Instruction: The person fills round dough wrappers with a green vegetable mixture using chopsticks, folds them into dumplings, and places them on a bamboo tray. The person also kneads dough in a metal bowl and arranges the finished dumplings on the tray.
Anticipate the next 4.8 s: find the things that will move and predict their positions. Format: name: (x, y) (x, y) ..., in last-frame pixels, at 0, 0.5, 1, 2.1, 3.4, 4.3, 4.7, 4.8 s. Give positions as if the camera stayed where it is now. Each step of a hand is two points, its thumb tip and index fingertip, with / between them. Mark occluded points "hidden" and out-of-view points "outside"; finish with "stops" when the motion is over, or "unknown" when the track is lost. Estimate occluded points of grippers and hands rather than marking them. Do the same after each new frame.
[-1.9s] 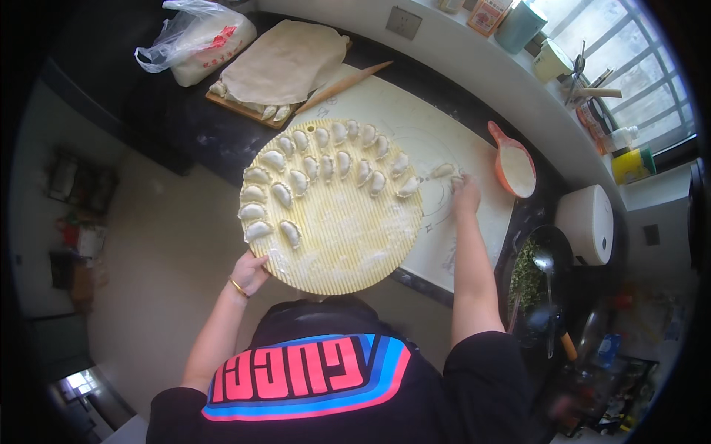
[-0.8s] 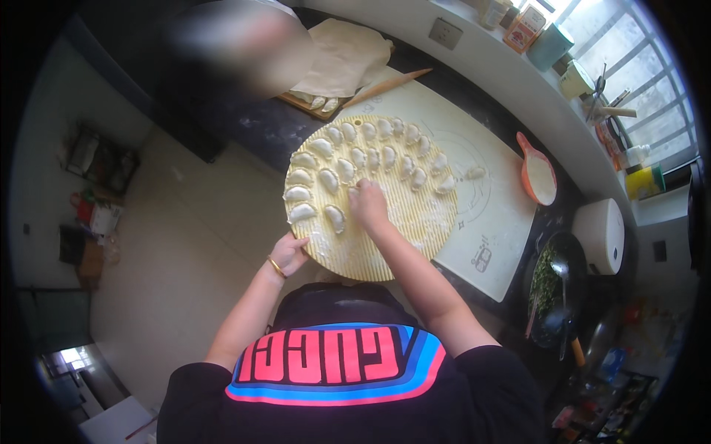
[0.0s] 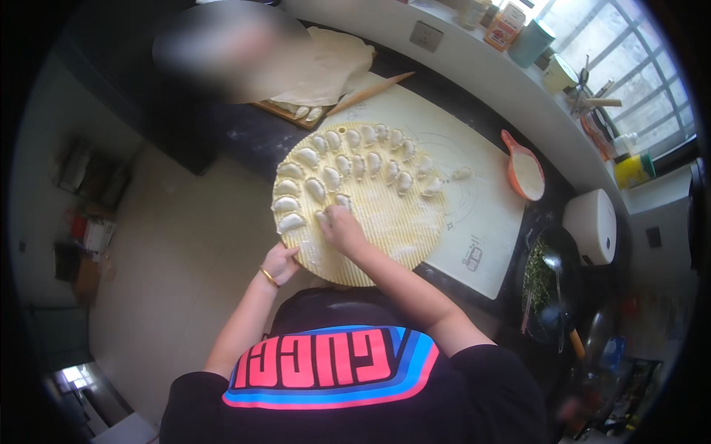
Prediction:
round bamboo tray: (359, 204) (374, 201) (370, 199) (359, 207) (350, 207) (355, 199) stops
folded dumpling: (461, 174) (461, 174) (462, 168) (374, 205) (359, 199) (349, 195) stops
left hand: (300, 247)/(305, 228) (312, 239)/(316, 223) (309, 239)/(310, 221) (301, 250)/(304, 232) (292, 248)/(298, 231) (292, 237)/(294, 218) stops
right hand: (323, 220)/(329, 213) (330, 213)/(338, 208) (463, 173)/(464, 163) (369, 206)/(376, 198) (354, 204)/(364, 191) (422, 211)/(432, 204) (437, 218)/(444, 221) (434, 218)/(440, 222)

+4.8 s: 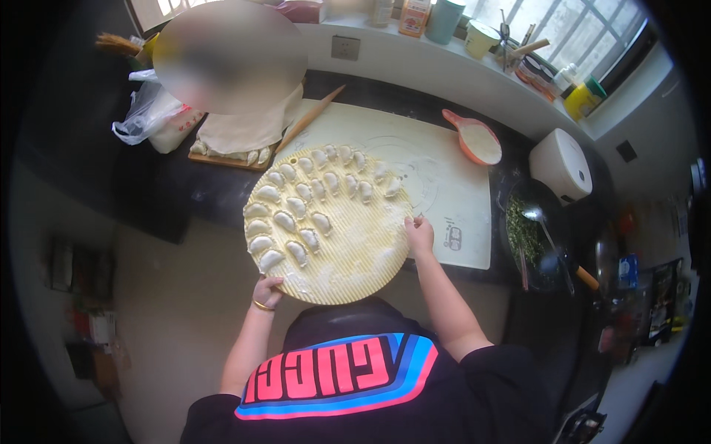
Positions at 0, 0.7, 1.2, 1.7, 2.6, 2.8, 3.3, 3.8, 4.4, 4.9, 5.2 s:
round bamboo tray: (329, 224) (387, 212) (524, 192) (589, 183) (589, 177) stops
white plastic dough scraper: hidden hidden hidden hidden hidden hidden hidden (310, 189) (328, 141) (335, 152) (335, 152)
left hand: (281, 281)/(280, 255) (308, 264)/(320, 230) (478, 210)/(487, 188) (585, 183)/(584, 174) (589, 170)/(579, 173) (586, 171)/(575, 170) (518, 188)/(512, 186) (338, 193)/(324, 174) (347, 149)/(346, 132) (386, 181)/(386, 159) (378, 178)/(369, 162)
right hand: (407, 219)/(414, 220) (482, 235)/(474, 230) (589, 242)/(582, 237) (621, 216)/(617, 214) (614, 210)/(608, 209) (610, 215)/(604, 214) (612, 231)/(607, 232) (483, 219)/(497, 204) (388, 158)/(397, 141) (398, 171)/(406, 153) (386, 187)/(391, 170)

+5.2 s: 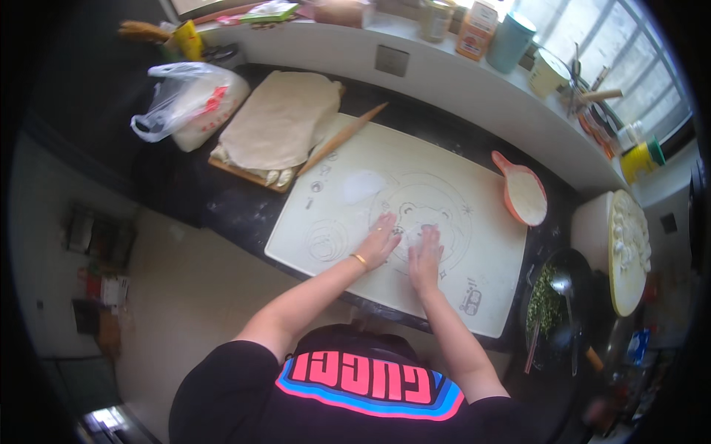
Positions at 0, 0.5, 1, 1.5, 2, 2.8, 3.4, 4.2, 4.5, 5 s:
left hand: (399, 240)/(393, 216) (415, 232)/(433, 231) (362, 195)/(374, 194) (288, 158)/(318, 173) (215, 165)/(216, 159) (157, 157)/(142, 148) (178, 197)/(172, 177) (304, 239)/(303, 209) (314, 235)/(311, 205) (321, 228)/(318, 197)
right hand: (407, 250)/(416, 229) (455, 222)/(432, 214) (387, 201)/(382, 196) (341, 194)/(343, 194) (347, 208)/(344, 202) (296, 216)/(301, 219) (262, 221)/(280, 201) (337, 239)/(359, 214) unknown

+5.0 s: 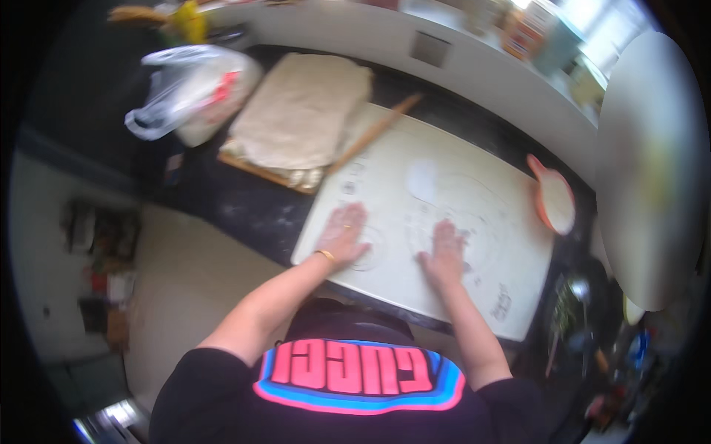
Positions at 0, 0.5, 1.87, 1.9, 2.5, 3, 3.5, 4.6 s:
white plastic dough scraper: (422, 179) (423, 175) (395, 181) stops
left hand: (366, 246)/(361, 210) (388, 220)/(383, 184) unknown
right hand: (423, 253)/(443, 224) (423, 196)/(445, 174) (472, 242)/(492, 224) (478, 247)/(500, 231) (522, 260)/(541, 255) (456, 228)/(476, 207) (429, 208)/(455, 183) (453, 220)/(478, 204)

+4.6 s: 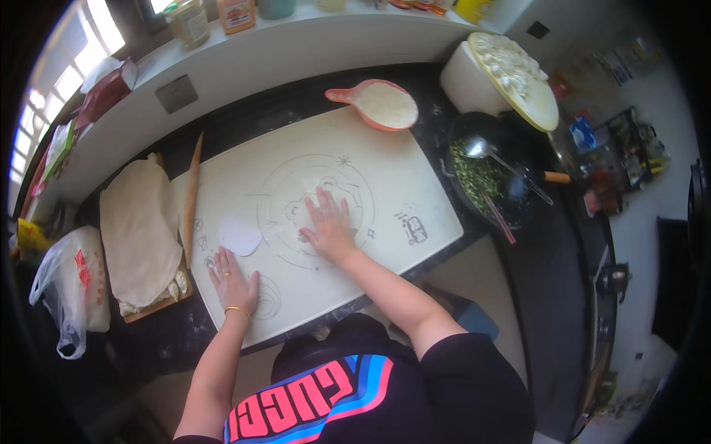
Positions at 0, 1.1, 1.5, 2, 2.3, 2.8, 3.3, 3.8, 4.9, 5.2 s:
large steel lid: hidden hidden (562, 142) (562, 142) (562, 142) (562, 142) (562, 142) (573, 136) (585, 133) (613, 175)
left hand: (254, 274)/(225, 251) (280, 311)/(253, 286) (328, 209)/(331, 202) (384, 213)/(393, 194) (412, 214)/(402, 188) (500, 224)/(492, 207) (607, 209)/(599, 198) (612, 172)/(608, 162) (615, 138)/(615, 133) (632, 175)/(633, 172)
right hand: (302, 231)/(310, 197) (338, 284)/(356, 256) (404, 199)/(356, 182) (450, 232)/(424, 183) (480, 266)/(468, 246) (578, 308)/(567, 296) (607, 292)/(601, 283) (613, 275)/(607, 268) (619, 164)/(617, 162) (630, 203)/(629, 200)

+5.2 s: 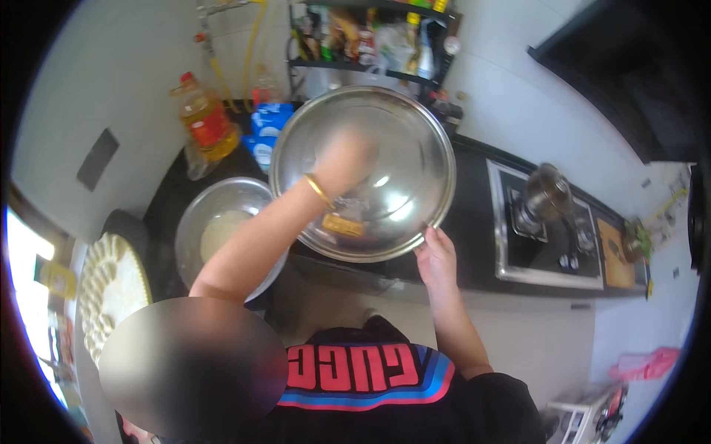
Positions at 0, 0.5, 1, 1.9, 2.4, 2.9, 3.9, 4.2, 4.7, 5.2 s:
large steel lid: (362, 174) (462, 248) (465, 243) (457, 230) (457, 230) hidden hidden hidden hidden hidden
metal mixing bowl: (231, 239) (231, 239) (231, 239) (244, 244) (254, 241) (257, 241) stops
ball of dough: (224, 235) (224, 235) (224, 235) (224, 235) (238, 250) (244, 247) (243, 252) (238, 255) (250, 253) (241, 257)
left hand: (372, 160)/(371, 146) (482, 234)/(483, 232) (469, 232)/(468, 226) (215, 294)/(195, 289) (188, 289)/(180, 286) (186, 282)/(178, 279) (190, 280)/(181, 277) (190, 281)/(180, 278) (191, 283)/(182, 279) (192, 286)/(183, 284)
right hand: (430, 229)/(423, 221) (507, 281)/(501, 277) (512, 276)/(508, 272) (392, 259)/(388, 245) (235, 229)/(239, 219) (222, 227)/(228, 227) (210, 243)/(210, 241) (224, 259)/(222, 256) (200, 248)/(208, 250) (237, 282)/(237, 281)

